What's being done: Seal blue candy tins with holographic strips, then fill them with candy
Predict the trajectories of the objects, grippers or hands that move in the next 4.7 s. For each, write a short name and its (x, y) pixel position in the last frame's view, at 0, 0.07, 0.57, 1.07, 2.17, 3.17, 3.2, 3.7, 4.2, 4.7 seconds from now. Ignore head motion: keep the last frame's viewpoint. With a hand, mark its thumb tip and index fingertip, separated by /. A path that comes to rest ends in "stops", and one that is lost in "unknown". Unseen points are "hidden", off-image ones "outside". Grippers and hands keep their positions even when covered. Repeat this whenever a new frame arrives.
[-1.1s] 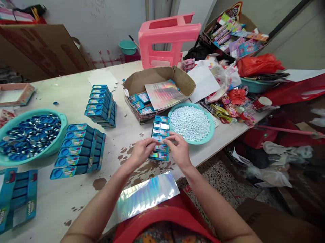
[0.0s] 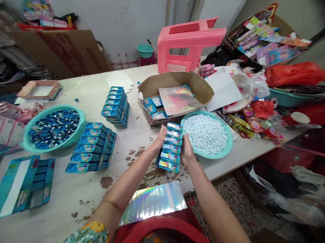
holographic sticker sheet: (152, 202) (152, 202) (152, 202) (152, 202) (151, 196) (151, 205) (151, 205) (151, 205) (161, 202) (155, 200)
stack of blue candy tins: (171, 147) (171, 149) (85, 220) (71, 218) (76, 209) stops
right hand: (183, 136)/(172, 133) (182, 138)/(172, 135) (75, 231)/(94, 182) (84, 214)/(85, 195) (161, 192)/(161, 192) (167, 162)/(168, 165) (167, 162)/(168, 164) (166, 161)/(170, 154) (179, 173)/(178, 165) (171, 197)/(166, 191)

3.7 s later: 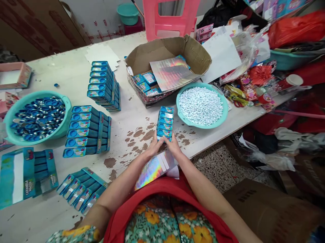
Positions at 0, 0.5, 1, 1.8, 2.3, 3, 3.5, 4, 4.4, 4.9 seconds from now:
holographic sticker sheet: (155, 169) (161, 168) (156, 169) (154, 169) (154, 169) (158, 171) (154, 170) (154, 170) (154, 170) (148, 173)
holographic strip: hidden hidden hidden hidden hidden hidden (177, 148) (164, 126) stops
left hand: (163, 137)/(162, 131) (164, 155)/(163, 155) (163, 154)/(162, 159) (159, 135)/(161, 134) (156, 135)/(156, 135) (166, 155)/(166, 158) (172, 147)/(172, 142) (157, 126)/(159, 124) (156, 131)/(157, 129) (152, 162)/(149, 166)
right hand: (164, 136)/(167, 130) (176, 144)/(175, 138) (170, 165)/(166, 161) (169, 134)/(169, 134) (171, 130)/(175, 130) (173, 163)/(169, 155) (183, 147)/(184, 149) (168, 125)/(168, 127) (170, 124)/(173, 125) (157, 158)/(155, 152)

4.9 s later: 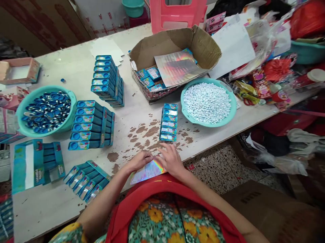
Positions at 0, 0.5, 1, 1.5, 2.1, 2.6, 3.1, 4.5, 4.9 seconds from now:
holographic strip: hidden hidden (156, 160) (165, 127) (168, 116) (169, 119) (169, 119) hidden hidden
left hand: (153, 159)/(150, 163) (153, 158)/(150, 162) (151, 155)/(150, 158) (164, 128)/(164, 132) (164, 117)/(164, 118) (154, 154)/(153, 151) (149, 158)/(149, 161) (162, 109)/(163, 108) (158, 116)/(160, 112)
right hand: (159, 156)/(157, 149) (161, 163)/(156, 155) (161, 157)/(162, 159) (170, 126)/(171, 128) (173, 116)/(177, 116) (165, 138)/(166, 132) (155, 164)/(151, 161) (175, 110)/(174, 106) (174, 113)/(169, 109)

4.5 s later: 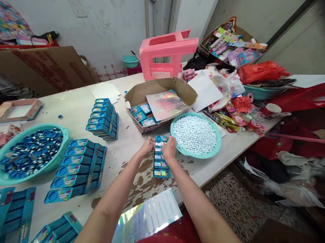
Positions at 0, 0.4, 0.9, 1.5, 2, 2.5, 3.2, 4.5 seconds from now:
holographic sticker sheet: (150, 216) (150, 216) (150, 216) (150, 216) (147, 216) (146, 210) (147, 218) (147, 218)
holographic strip: hidden hidden hidden hidden hidden (140, 217) (158, 145) hidden
left hand: (155, 143)/(156, 141) (151, 150)/(153, 145) (155, 150)/(158, 143) (135, 205)/(138, 199) (137, 213)/(135, 217) (135, 206)/(135, 209) (155, 146)/(156, 145) (159, 150)/(158, 148)
right hand: (167, 143)/(166, 139) (166, 147)/(162, 142) (163, 148)/(160, 143) (149, 179)/(145, 171) (149, 213)/(141, 206) (144, 213)/(145, 217) (161, 144)/(162, 146) (165, 159)/(164, 157)

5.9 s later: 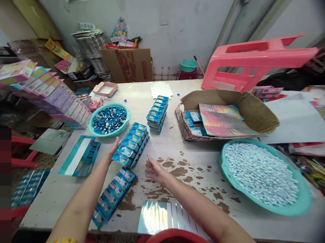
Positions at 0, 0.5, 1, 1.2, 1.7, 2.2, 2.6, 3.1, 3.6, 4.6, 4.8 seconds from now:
holographic sticker sheet: (170, 219) (170, 219) (170, 219) (174, 223) (175, 217) (184, 223) (184, 227) outside outside (183, 223) (182, 221)
stack of blue candy tins: hidden (173, 162) (207, 168) stops
holographic strip: hidden hidden hidden hidden hidden hidden hidden (190, 216) (209, 195) (207, 193) (207, 193)
right hand: (148, 157)/(145, 163) (184, 154)/(169, 156) unknown

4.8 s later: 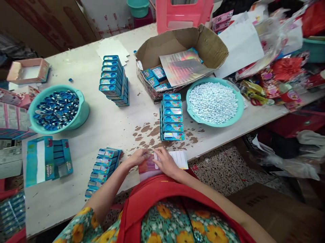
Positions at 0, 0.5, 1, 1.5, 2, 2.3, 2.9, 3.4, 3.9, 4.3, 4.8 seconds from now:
holographic strip: hidden (153, 161) (168, 133) (170, 127) stops
holographic strip: hidden hidden hidden hidden hidden hidden hidden (147, 161) (161, 145) (169, 122) (170, 118)
left hand: (150, 157)/(148, 160) (148, 152)/(149, 154) (164, 137)/(164, 139) (162, 130)/(160, 129) (145, 160)/(140, 163) (144, 157)/(141, 160) (145, 156)/(143, 160) (144, 154)/(142, 158) (159, 145)/(158, 148) (166, 122)/(164, 120) (163, 124)/(160, 123)
right hand: (155, 160)/(152, 152) (157, 161)/(157, 164) (175, 134)/(175, 136) (176, 123)/(182, 123) (149, 163)/(145, 155) (150, 168)/(149, 165) (150, 169)/(146, 161) (149, 163)/(149, 161) (165, 142)/(167, 142) (175, 120)/(178, 119) (178, 115)/(183, 115)

